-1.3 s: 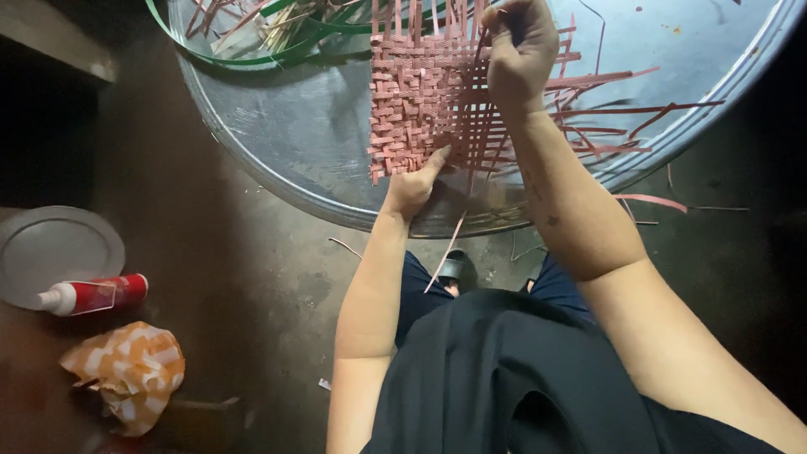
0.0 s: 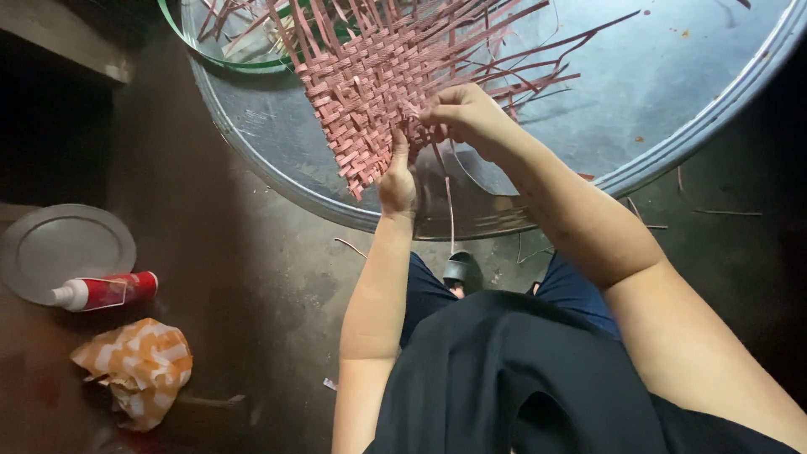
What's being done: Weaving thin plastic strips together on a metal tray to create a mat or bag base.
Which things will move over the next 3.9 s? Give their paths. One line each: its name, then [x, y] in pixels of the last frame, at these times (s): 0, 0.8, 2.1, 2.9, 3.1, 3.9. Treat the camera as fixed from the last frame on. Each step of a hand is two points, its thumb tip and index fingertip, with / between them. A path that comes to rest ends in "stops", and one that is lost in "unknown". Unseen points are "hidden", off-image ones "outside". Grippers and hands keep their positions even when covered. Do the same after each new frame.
pink woven strip mat: [376, 101] [394, 97] [394, 118] [384, 113] [387, 114] [396, 119]
left hand: [399, 130]/[428, 159] [404, 211]/[389, 154] [386, 157]/[395, 149] [404, 158]/[393, 144] [406, 161]/[396, 148] [402, 169]/[401, 153]
right hand: [417, 117]/[430, 127] [425, 88]/[435, 99] [440, 115]/[450, 124] [419, 103]/[428, 122] [425, 109]/[445, 121] [432, 113]/[454, 116]

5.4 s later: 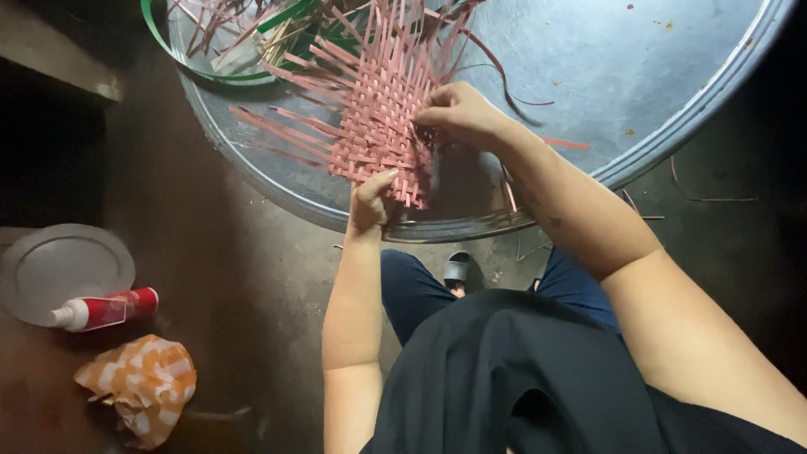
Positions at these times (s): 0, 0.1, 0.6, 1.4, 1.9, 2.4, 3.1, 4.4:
pink woven strip mat: [385, 126] [385, 127] [386, 130] [383, 134] [382, 134] [391, 158] [399, 144] [402, 143]
left hand: [397, 178]/[399, 169] [395, 181]/[397, 169] [393, 183]/[398, 174] [365, 177]/[371, 174] [372, 176]/[368, 187] [351, 163]/[302, 158] [455, 198]/[444, 167] [457, 207]/[451, 163]
right hand: [416, 118]/[426, 129] [419, 114]/[429, 121] [415, 120]/[430, 119] [429, 129]/[430, 132] [426, 142]/[449, 140] [428, 147]/[432, 151] [425, 137]/[399, 141] [384, 83]/[367, 87]

